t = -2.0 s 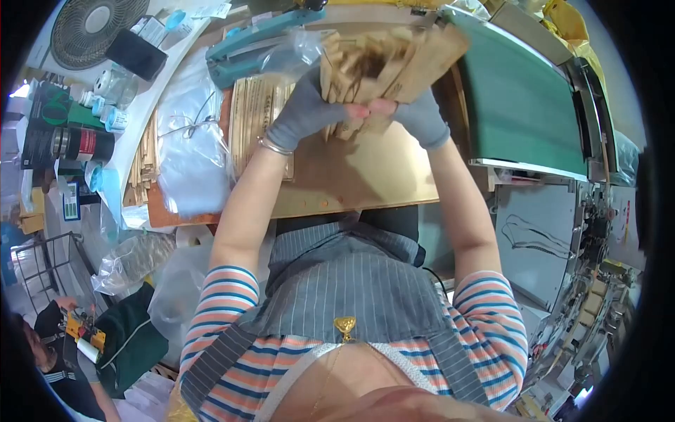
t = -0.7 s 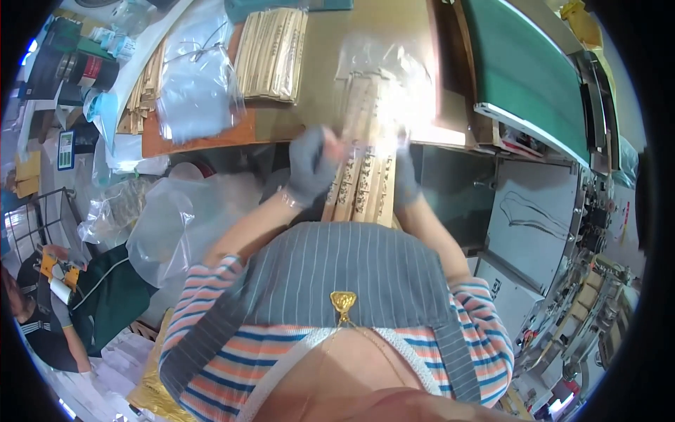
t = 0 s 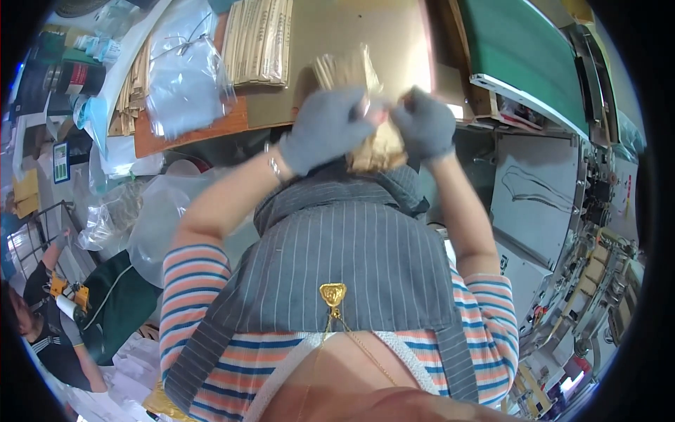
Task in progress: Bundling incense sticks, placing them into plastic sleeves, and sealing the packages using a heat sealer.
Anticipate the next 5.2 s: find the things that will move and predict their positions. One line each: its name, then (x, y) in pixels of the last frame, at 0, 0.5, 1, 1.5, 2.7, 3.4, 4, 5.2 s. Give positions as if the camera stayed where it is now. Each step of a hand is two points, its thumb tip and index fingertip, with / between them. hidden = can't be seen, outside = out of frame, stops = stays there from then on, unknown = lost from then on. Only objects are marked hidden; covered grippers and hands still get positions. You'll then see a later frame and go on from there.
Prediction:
bundle of paper-wrapped sticks: (362, 111) (393, 7) (351, 10) (294, 45) (258, 37) (246, 39) stops
clear plastic sleeve: (359, 100) outside outside (289, 27) (238, 27) hidden hidden hidden
left hand: (380, 114)/(359, 114) outside outside (284, 9)/(285, 10) (216, 23)/(204, 31) (234, 67)/(236, 71) (452, 56)/(438, 54) (371, 90)/(349, 98)
right hand: (388, 107)/(397, 100) outside outside outside (381, 116)/(383, 119) outside unknown

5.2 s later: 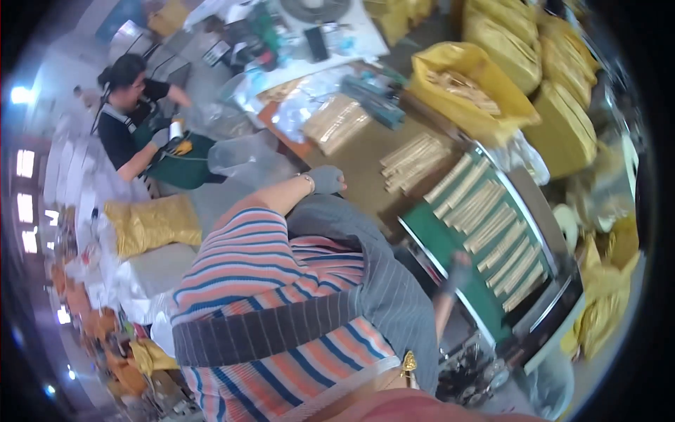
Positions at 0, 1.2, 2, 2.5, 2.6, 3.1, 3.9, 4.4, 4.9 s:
bundle of paper-wrapped sticks: (336, 123) (358, 117) (365, 118) (365, 117) (350, 117) (334, 121) stops
left hand: (341, 188)/(337, 185) (204, 141)/(210, 143) (207, 135)/(209, 134) (199, 153)/(202, 152) (200, 151)/(202, 149) (200, 150)/(200, 146) (199, 150)/(202, 151) (201, 146)/(203, 146) (200, 143)/(199, 141)
right hand: (452, 256)/(457, 253) (367, 115)/(374, 118) (369, 116)/(374, 120) (363, 115)/(368, 119) (350, 117)/(365, 115) (211, 145)/(209, 145) (206, 147)/(208, 145) (209, 146)/(211, 146) (217, 152)/(219, 151)

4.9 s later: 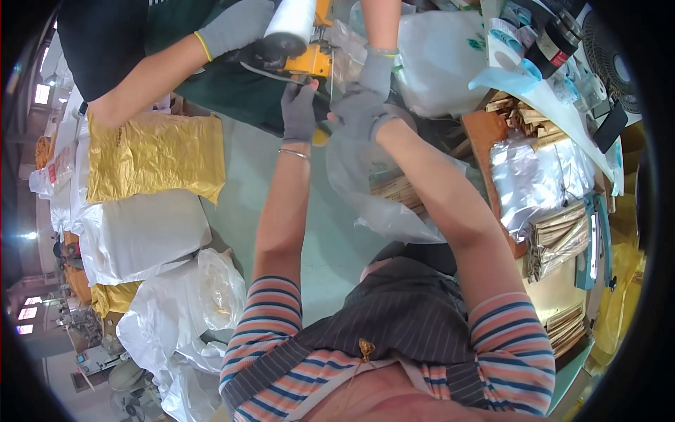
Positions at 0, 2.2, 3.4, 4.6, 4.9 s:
bundle of paper-wrapped sticks: (564, 329) (552, 307) (510, 338) (498, 322) (486, 342)
clear plastic sleeve: hidden hidden hidden (552, 275) (560, 313)
left hand: (313, 81)/(309, 73) (530, 258)/(540, 234) (535, 339)/(536, 330) (550, 279)/(545, 277) (549, 353)/(547, 340)
right hand: (340, 119)/(341, 118) (573, 304)/(567, 313) (560, 334)/(561, 308) (543, 299)/(542, 279) (552, 328)/(559, 307)

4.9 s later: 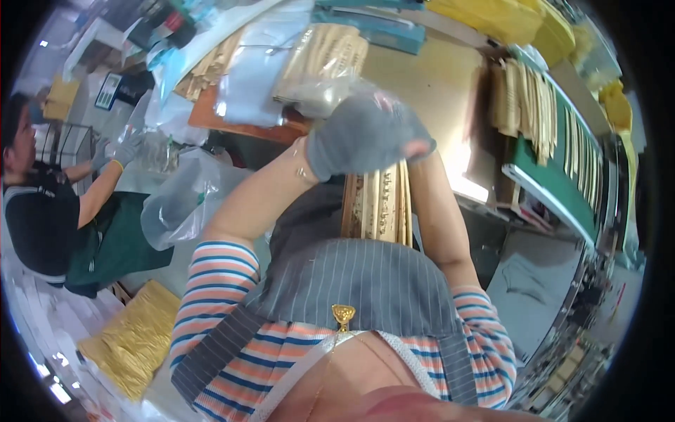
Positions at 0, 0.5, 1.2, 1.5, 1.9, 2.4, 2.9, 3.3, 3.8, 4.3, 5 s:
bundle of paper-wrapped sticks: (380, 195) (415, 163) (441, 98) (418, 73) (378, 76) (377, 69) (378, 89) (430, 95) (155, 148) (240, 196) (213, 207)
large translucent plastic bag: (190, 200) (190, 200) (190, 200) (190, 200) (190, 200) (190, 200) (190, 200) (190, 200) (192, 227) (189, 230) (202, 214)
clear plastic sleeve: (332, 97) (417, 150) (445, 90) (423, 65) (379, 71) (377, 68) (379, 85) (430, 95) (155, 148) (240, 196) (213, 207)
left hand: (402, 120)/(384, 120) (396, 116)/(396, 103) (417, 44)/(418, 47) (437, 48)/(438, 35) (383, 43)/(379, 51) (383, 39)/(372, 49) (389, 54)/(366, 55) (327, 52)/(316, 51) (160, 234)/(160, 240) (181, 273)/(195, 285) (182, 219)/(167, 212)
right hand: (394, 104)/(377, 88) (447, 138)/(452, 136) (502, 73)/(504, 67) (457, 44)/(461, 49) outside (411, 14)/(418, 18) (398, 103)/(399, 96) (457, 108)/(442, 95) (176, 162)/(164, 131) (249, 171)/(239, 169) (236, 209)/(228, 206)

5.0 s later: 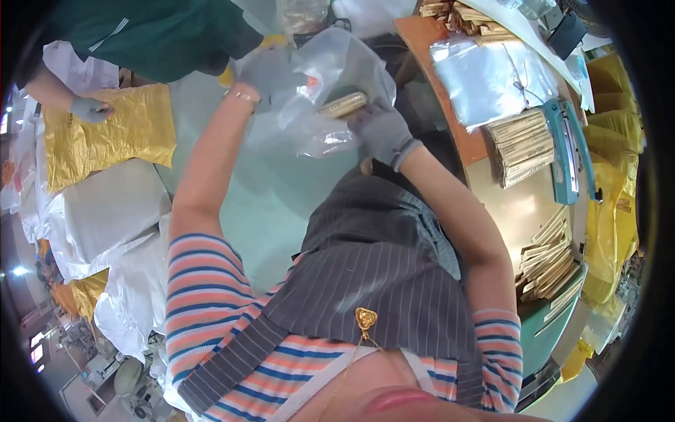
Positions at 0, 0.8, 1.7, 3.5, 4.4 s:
bundle of paper-wrapped sticks: (545, 264) (540, 252) (582, 264) (500, 268) (568, 257)
large translucent plastic bag: (322, 97) (324, 69) stops
clear plastic sleeve: hidden hidden hidden (556, 226) (567, 248)
left hand: (294, 76)/(284, 53) (526, 185)/(526, 175) (549, 257)/(572, 225) (536, 239)/(529, 228) (583, 203)/(578, 196)
right hand: (361, 134)/(356, 122) (548, 250)/(555, 269) (560, 267)/(579, 245) (527, 214)/(527, 197) (586, 274)/(587, 272)

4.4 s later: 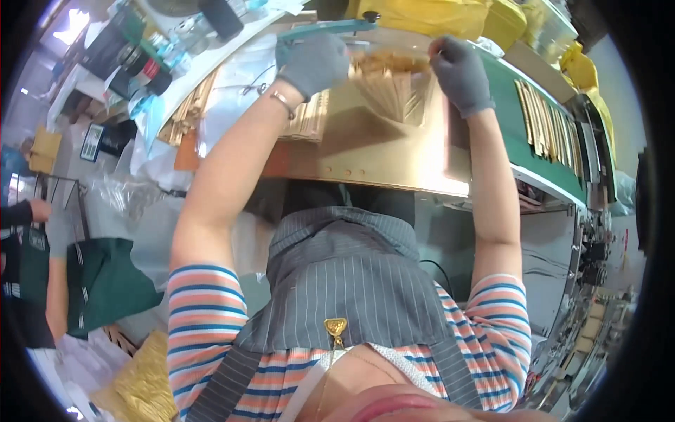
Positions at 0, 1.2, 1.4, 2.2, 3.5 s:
bundle of paper-wrapped sticks: (392, 87) (331, 99) (343, 90) (336, 100) (221, 241)
teal heat sealer arm: (327, 27) (312, 24) (332, 34) (331, 25) (331, 25)
large translucent plastic bag: (169, 243) (169, 243) (169, 243) (169, 243) (213, 246)
clear plastic sleeve: (392, 82) (331, 92) (343, 90) (337, 97) (221, 241)
left hand: (341, 56)/(338, 60) (330, 74)/(333, 77) (332, 66)/(331, 71) (327, 75)/(327, 77) (187, 302)/(201, 305)
right hand: (434, 55)/(435, 53) outside/(362, 4) (368, 23)/(379, 27) (355, 91)/(357, 84) (228, 232)/(216, 233)

